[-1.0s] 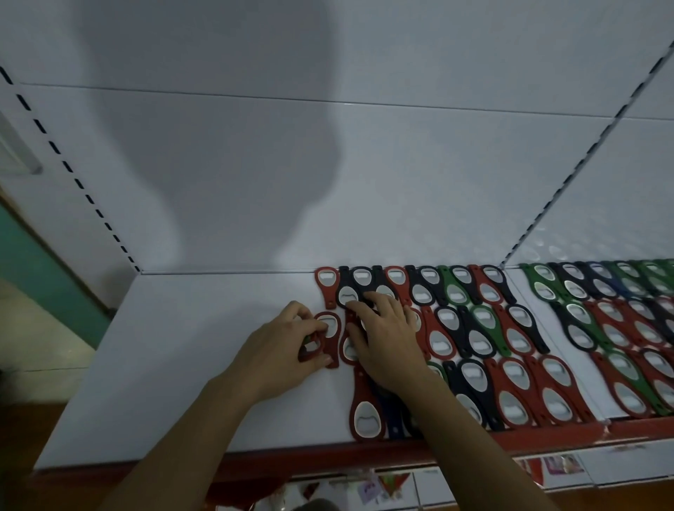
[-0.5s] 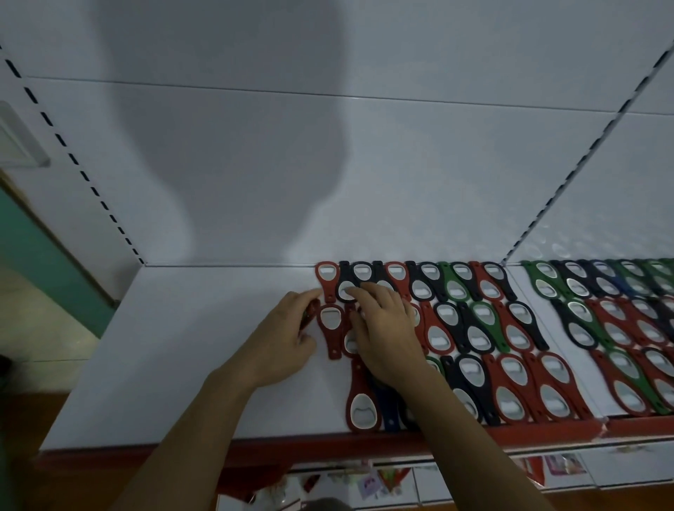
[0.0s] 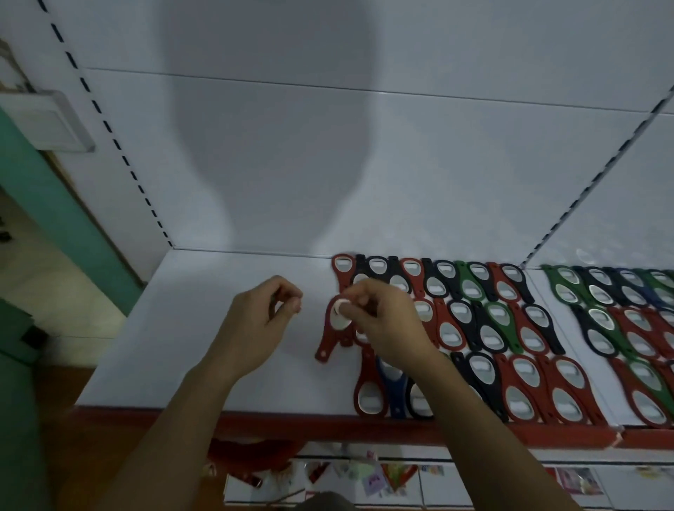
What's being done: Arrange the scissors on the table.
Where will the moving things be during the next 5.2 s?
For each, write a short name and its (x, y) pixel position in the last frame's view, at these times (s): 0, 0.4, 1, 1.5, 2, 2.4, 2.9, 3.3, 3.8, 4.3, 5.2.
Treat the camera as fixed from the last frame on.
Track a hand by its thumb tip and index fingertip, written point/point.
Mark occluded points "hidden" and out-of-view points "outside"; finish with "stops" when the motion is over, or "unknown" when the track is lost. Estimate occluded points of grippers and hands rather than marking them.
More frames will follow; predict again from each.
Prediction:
red bottle opener: (334, 327) (326, 359) (338, 375) (347, 375) stops
red bottle opener: hidden hidden hidden hidden (324, 300) (317, 277) (325, 274) stops
green bottle opener: hidden hidden (313, 371) (323, 372) (299, 303) (292, 296) (284, 288) (278, 282) (316, 312) (311, 318) (324, 321)
left hand: (294, 299)/(300, 299) (324, 383)/(327, 342) (350, 404)/(342, 364) (359, 403)/(350, 364) (317, 293)/(314, 256) (300, 285)/(302, 265) (324, 282)/(330, 261) (288, 256)/(312, 250) (304, 290)/(308, 278) (312, 332)/(310, 300) (325, 338)/(326, 305)
right hand: (342, 302)/(342, 299) (354, 330)/(348, 310) (369, 335)/(362, 315) (370, 334)/(362, 314) (337, 281)/(331, 278) (332, 251)/(330, 251) (350, 277)/(344, 263) (339, 268)/(335, 256) (313, 307)/(319, 297) (368, 309)/(370, 282) (369, 312)/(372, 285)

